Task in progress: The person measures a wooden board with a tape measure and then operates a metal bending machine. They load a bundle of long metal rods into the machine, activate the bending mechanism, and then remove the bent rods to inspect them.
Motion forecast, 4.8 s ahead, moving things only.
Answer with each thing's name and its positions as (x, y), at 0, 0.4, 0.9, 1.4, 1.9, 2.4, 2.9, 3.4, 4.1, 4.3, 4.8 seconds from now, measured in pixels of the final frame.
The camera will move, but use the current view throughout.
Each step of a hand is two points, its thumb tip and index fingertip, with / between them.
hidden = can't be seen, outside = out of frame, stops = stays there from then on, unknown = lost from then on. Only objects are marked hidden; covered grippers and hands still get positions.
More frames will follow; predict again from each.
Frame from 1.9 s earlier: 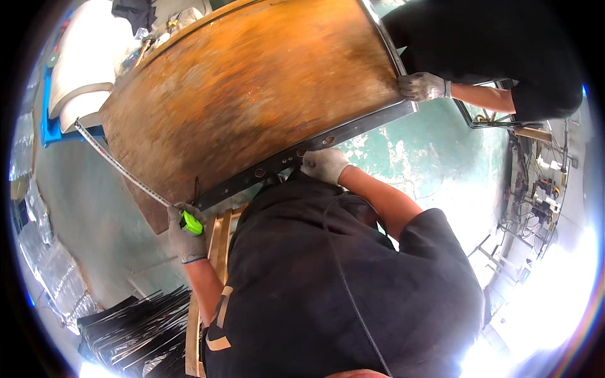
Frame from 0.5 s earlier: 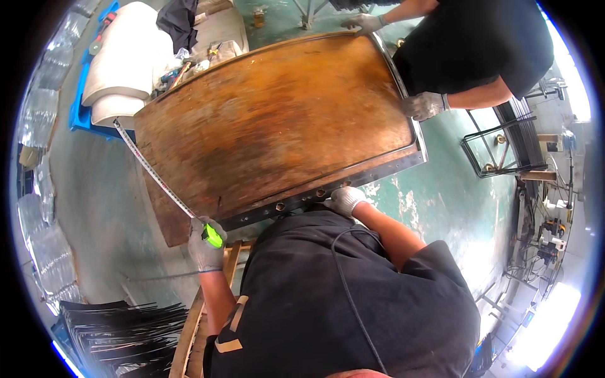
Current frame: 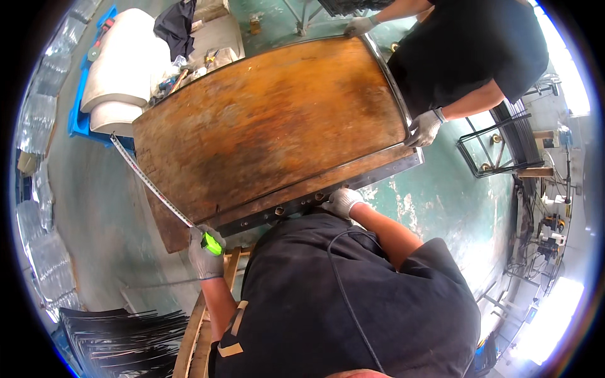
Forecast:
green and black tape measure: (212, 244) (211, 244) (212, 245) (210, 244) (199, 253) (204, 270) (232, 278) (256, 282) hidden hidden hidden
left hand: (193, 229)/(205, 229) (192, 228)/(203, 229) (191, 229)/(202, 229) (192, 230)/(201, 230) (178, 242)/(192, 240) (184, 265)/(194, 262) (213, 270)/(225, 269) (251, 267)/(253, 269) (287, 260)/(287, 259) (285, 251)/(287, 251) (275, 244)/(275, 244)
right hand: (324, 206)/(333, 205) (323, 205)/(333, 206) (323, 205)/(333, 206) (324, 204)/(333, 204) (326, 203)/(335, 200) (328, 202)/(340, 202) (329, 202)/(336, 204) (325, 203)/(334, 203) (396, 213)/(399, 216) (397, 222)/(398, 227) (391, 224)/(391, 228)

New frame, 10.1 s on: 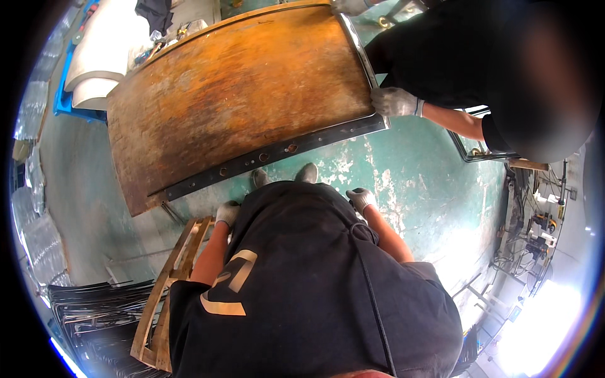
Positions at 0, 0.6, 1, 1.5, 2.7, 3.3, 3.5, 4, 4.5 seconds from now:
left hand: (241, 208)/(239, 206) (240, 208)/(238, 206) (241, 208)/(239, 207) (238, 206)/(237, 205) (277, 117)/(273, 120) (279, 119)/(275, 119) (280, 118)/(277, 118) (286, 125)/(285, 120) (351, 131)/(350, 129)
right hand: (348, 192)/(349, 196) (348, 191)/(349, 196) (348, 193)/(349, 197) (347, 196)/(349, 201) (514, 196)/(524, 201) (562, 207)/(566, 206) (563, 202)/(568, 205) (505, 197)/(512, 198) (439, 214)/(442, 215)

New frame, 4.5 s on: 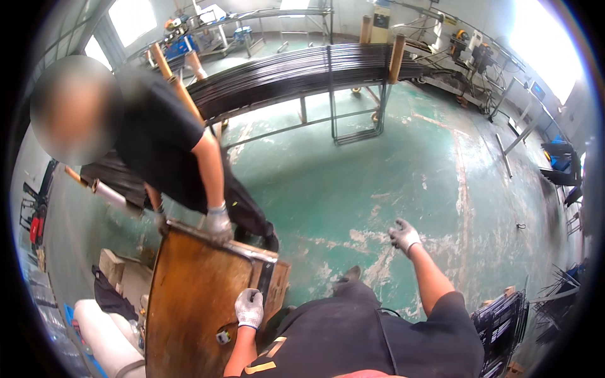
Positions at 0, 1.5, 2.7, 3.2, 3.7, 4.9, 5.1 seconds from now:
left hand: (259, 293)/(259, 292) (386, 200)/(384, 206) (397, 242)/(395, 244) (396, 258)/(395, 262) (387, 225)/(385, 228) (442, 86)/(440, 88) (448, 73)/(447, 75)
right hand: (390, 231)/(397, 221) (443, 131)/(444, 132) (435, 170)/(435, 171) (448, 179)/(449, 181) (466, 173)/(469, 180) (481, 144)/(483, 148) (478, 110)/(478, 112)

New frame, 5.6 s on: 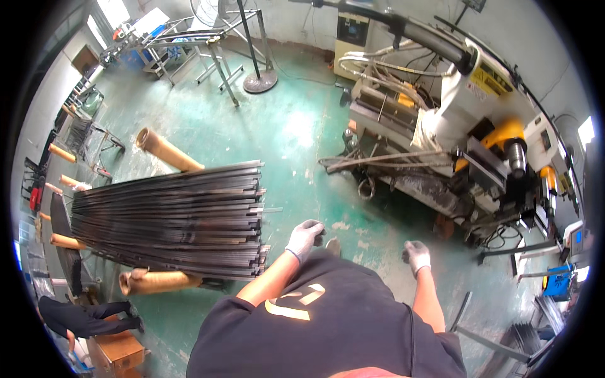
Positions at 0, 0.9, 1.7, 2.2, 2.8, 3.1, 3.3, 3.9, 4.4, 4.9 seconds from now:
silver hex key: hidden (310, 18) (317, 14) (318, 16) (319, 18) (327, 11) (318, 13) stops
left hand: (323, 225)/(324, 227) (282, 60)/(287, 61) (291, 12)/(296, 14) outside/(325, 9) (332, 3)/(336, 13) stops
right hand: (408, 242)/(407, 246) (321, 43)/(324, 45) (310, 13)/(307, 17) (314, 15)/(314, 19) (315, 15)/(315, 20) (323, 7)/(324, 16) (316, 10)/(323, 15) (316, 11)/(321, 12) stops

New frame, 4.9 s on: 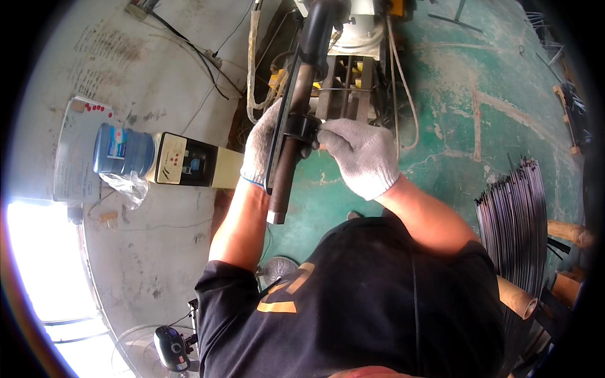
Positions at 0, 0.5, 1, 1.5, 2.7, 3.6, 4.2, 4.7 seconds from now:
silver hex key: (320, 130) (323, 130) (317, 142) (317, 142) (317, 133) (323, 136) (319, 136) (313, 138)
black metal stop collar: (300, 127) (300, 127) (300, 127) (300, 127) (300, 127) (290, 139) stops
left hand: (301, 99)/(310, 105) (294, 100)/(308, 107) (305, 118)/(305, 115) (298, 114)/(298, 118) (285, 117)/(293, 119) (257, 126)/(267, 133) (270, 129)/(273, 126) (284, 138)/(281, 129)
right hand: (326, 137)/(326, 131) (321, 131)/(335, 132) (314, 144)/(337, 134) (322, 146)/(339, 122) (324, 133)/(346, 118) (308, 144)/(286, 137) (304, 147)/(290, 138) (296, 149)/(295, 140)

